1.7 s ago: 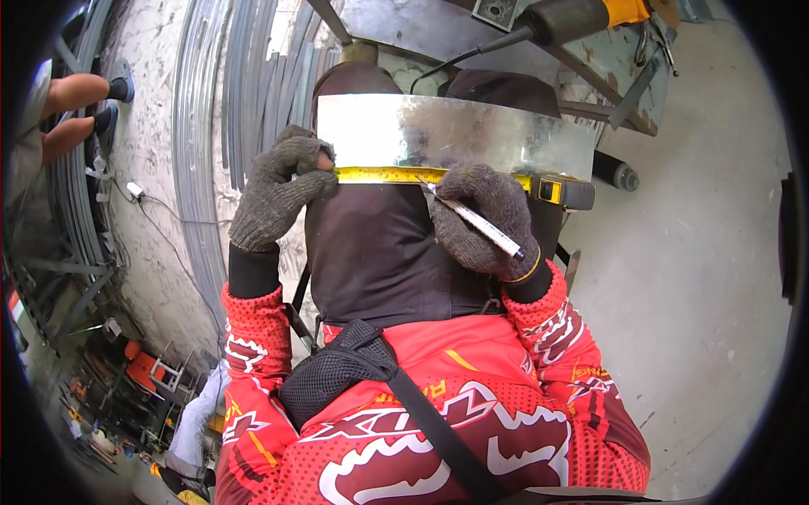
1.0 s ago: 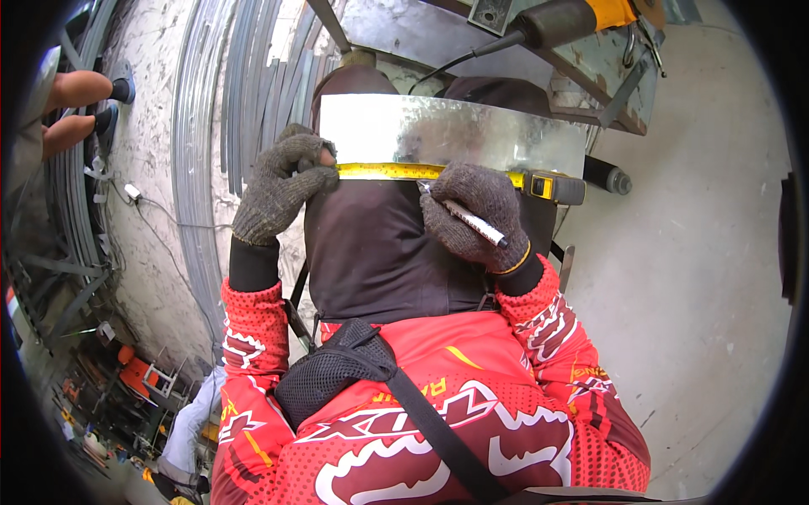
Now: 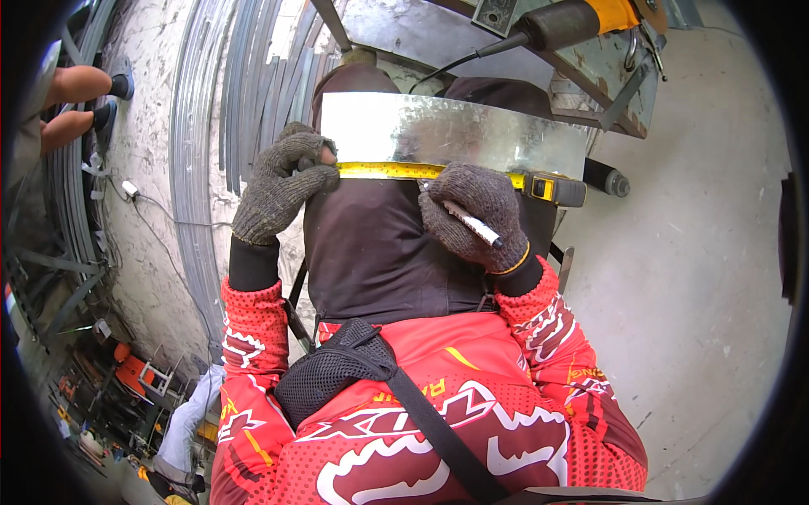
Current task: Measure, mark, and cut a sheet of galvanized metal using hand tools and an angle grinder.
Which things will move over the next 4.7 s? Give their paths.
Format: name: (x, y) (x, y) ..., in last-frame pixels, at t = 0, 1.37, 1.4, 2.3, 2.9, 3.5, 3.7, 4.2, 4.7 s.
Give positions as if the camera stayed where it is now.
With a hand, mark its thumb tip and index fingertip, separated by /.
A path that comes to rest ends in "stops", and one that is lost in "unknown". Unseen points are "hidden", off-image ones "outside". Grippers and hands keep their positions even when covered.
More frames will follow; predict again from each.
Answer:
galvanized metal sheet: (453, 134) (454, 136) (454, 135) (454, 136) (452, 135) (435, 142) stops
yellow and black tape measure: (556, 189) (555, 189) (556, 189) (556, 188) (554, 189) (546, 118) (549, 116) (554, 117) (554, 112)
white marker pen: (468, 221) (465, 220) (465, 220) (468, 222) (576, 197) (567, 131) (570, 131) stops
left hand: (330, 180)/(327, 164) (331, 179)/(325, 165) (331, 179)/(325, 166) (328, 178)/(325, 164) (332, 168)/(324, 146) (334, 100)/(322, 74) (338, 101)/(334, 86) (338, 106)/(334, 94) (350, 94)/(348, 76)
right hand: (423, 204)/(432, 193) (425, 201)/(433, 193) (425, 200)/(433, 194) (424, 205)/(434, 192) (532, 181)/(574, 149) (529, 120)/(563, 97) (532, 121)/(565, 95) (535, 122)/(571, 91) (535, 118)/(576, 90)

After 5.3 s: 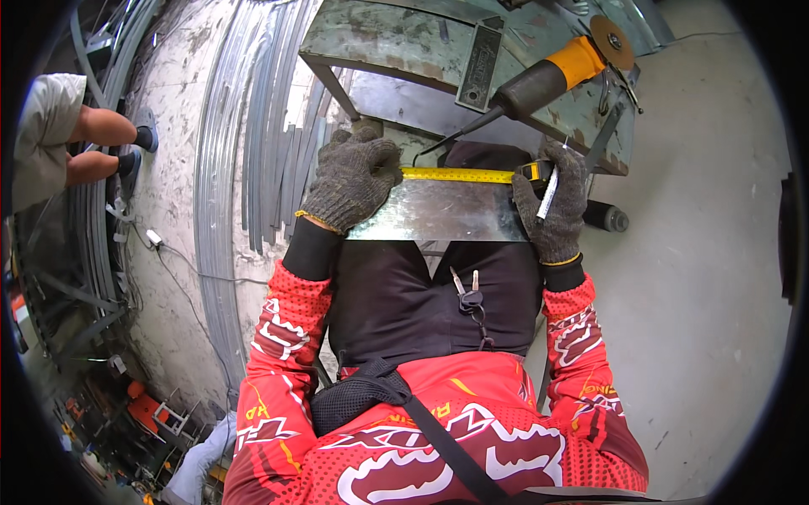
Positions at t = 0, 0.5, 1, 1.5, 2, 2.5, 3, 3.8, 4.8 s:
galvanized metal sheet: (442, 208) (441, 210) (438, 210) (439, 210) (438, 206) (445, 211) (459, 224) (467, 233) (464, 237)
yellow and black tape measure: (533, 172) (534, 172) (531, 169) (527, 172) (538, 181) (552, 194) (570, 200) (577, 203) (582, 208)
white marker pen: (550, 189) (549, 190) (545, 186) (540, 187) (548, 202) (563, 223) (580, 223) (589, 230) (568, 262)
left hand: (398, 174)/(393, 155) (374, 172)/(380, 153) (345, 177)/(349, 164) (346, 177)/(346, 163) (349, 165)/(350, 144) (353, 165)/(355, 143) (364, 181)/(359, 161) (363, 194)/(362, 180) (363, 194)/(363, 181)
right hand: (521, 178)/(550, 152) (525, 176)/(549, 151) (519, 176)/(542, 149) (516, 179)/(541, 151) (519, 188)/(553, 166) (538, 199)/(580, 183) (551, 197)/(593, 181) (556, 204)/(597, 186) (548, 238)/(556, 206)

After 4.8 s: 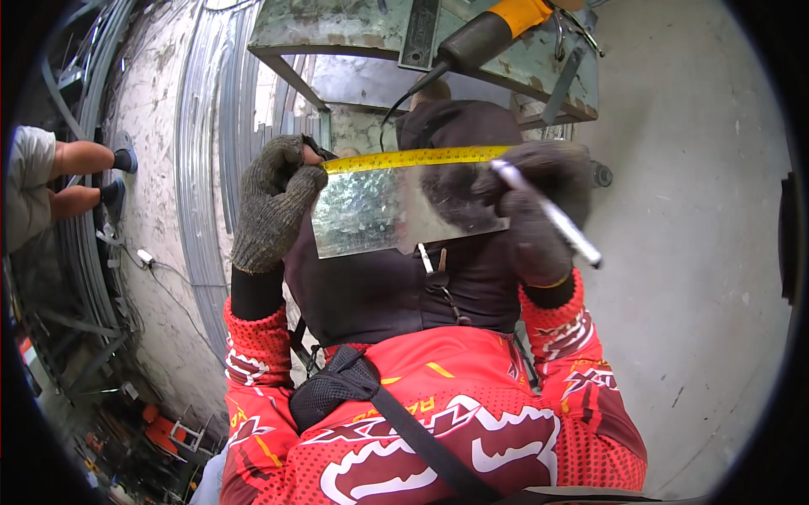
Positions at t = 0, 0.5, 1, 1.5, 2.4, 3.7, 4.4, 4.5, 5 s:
galvanized metal sheet: (430, 202) (425, 204) (422, 205) (416, 209) (412, 210) (412, 208) (439, 199) stops
white marker pen: (546, 212) (488, 208) (488, 208) (482, 218) (477, 218) (475, 216) (616, 210) (618, 198) (563, 179)
right hand: (518, 187)/(521, 150) (433, 194)/(447, 169) (432, 198)/(446, 177) (428, 204)/(438, 189) (426, 201)/(439, 188) (424, 199)/(438, 186) (580, 172)/(593, 155) (577, 169)/(610, 145) (522, 164)/(562, 139)

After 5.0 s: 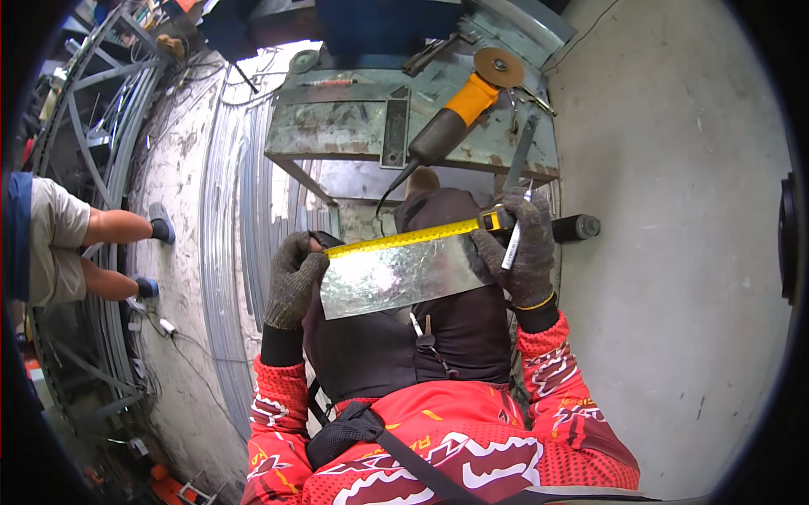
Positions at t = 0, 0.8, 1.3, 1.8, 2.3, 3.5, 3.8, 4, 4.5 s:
galvanized metal sheet: (415, 270) (417, 276) (419, 278) (413, 261) (415, 273) (419, 271) (397, 279) (393, 291) (385, 270)
yellow and black tape measure: (496, 221) (491, 216) (509, 186) (491, 140) stops
white marker pen: (516, 236) (506, 222) (525, 199) (543, 139) (391, 102) (386, 88) (372, 109) (377, 103) hidden
steel try square: (394, 130) (394, 130) (394, 130) (394, 130) (397, 147) (396, 143) (403, 140) (407, 138) (416, 135)
left hand: (324, 256)/(321, 250) (334, 276)/(333, 264) (343, 265)/(338, 242) (329, 238)/(330, 225) (357, 262)/(358, 242) (366, 258)/(369, 243) (346, 263)/(348, 251) (335, 264)/(339, 254) (292, 191)/(328, 197)
right hand: (481, 232)/(507, 204) (486, 217)/(495, 197) (496, 193)/(513, 166) (515, 128)/(529, 106) (384, 114)/(390, 81) (373, 91)/(375, 78) (371, 108)/(366, 84) (370, 100)/(369, 75) (390, 91)/(383, 67)

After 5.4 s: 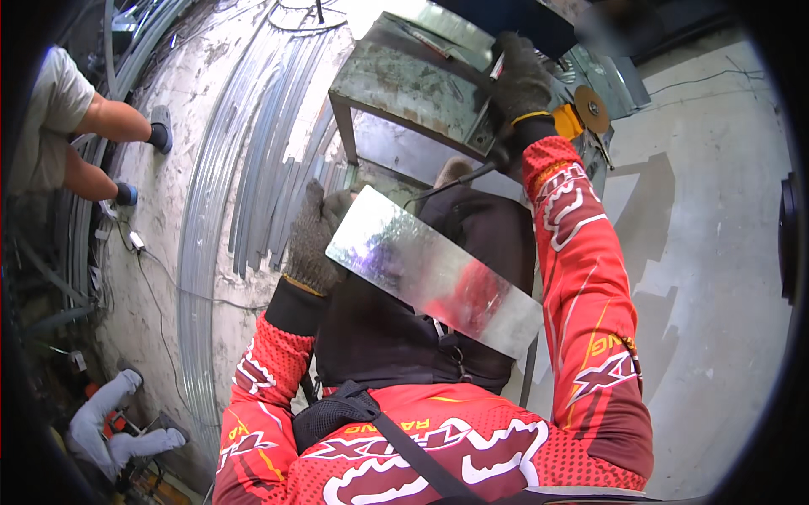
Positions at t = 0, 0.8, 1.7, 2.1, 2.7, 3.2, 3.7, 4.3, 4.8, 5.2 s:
galvanized metal sheet: (432, 271) (452, 251) (450, 225) (467, 252) (470, 261) (482, 269) stops
white marker pen: hidden (597, 240) (537, 240) (585, 250) (545, 312) (529, 332) (521, 331) stops
steel try square: (485, 126) (560, 295) (483, 281) (442, 288) (442, 309) (445, 303) (446, 305) (450, 311) stops
left hand: (313, 181)/(363, 194) (348, 138)/(397, 155) (475, 278)/(467, 222) (461, 254)/(453, 223) (440, 272)/(443, 254) (449, 258)/(464, 254) (439, 253)/(457, 251) (454, 250)/(468, 248) (448, 247)/(463, 245) (443, 248)/(457, 249)
right hand: (493, 68)/(498, 42) (564, 229)/(578, 203) (494, 242)/(492, 208) (567, 221)/(573, 207) (526, 297)/(548, 284) (519, 312)/(538, 296) (508, 315)/(525, 294) (505, 315)/(518, 299) stops

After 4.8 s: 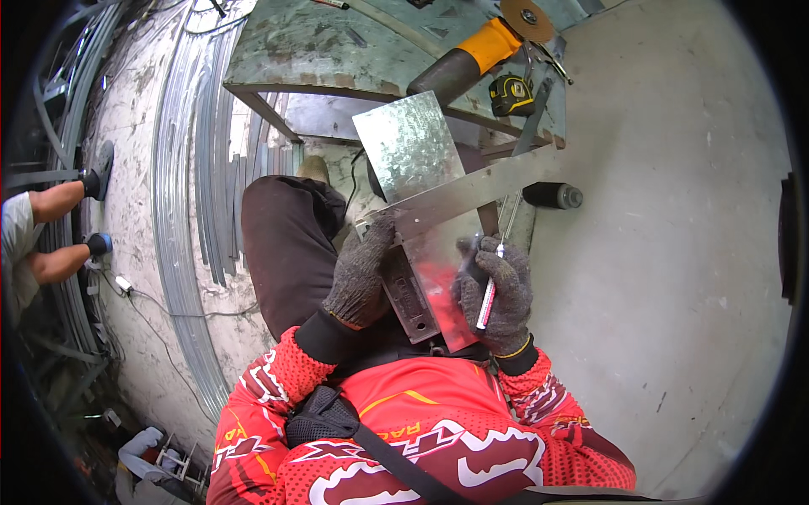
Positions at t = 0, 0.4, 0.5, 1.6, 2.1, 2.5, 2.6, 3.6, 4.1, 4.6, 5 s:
left hand: (381, 218)/(403, 209) (379, 219)/(399, 214) (378, 219)/(398, 214) (381, 222)/(395, 213) (374, 220)/(395, 213) (392, 227)/(402, 212) stops

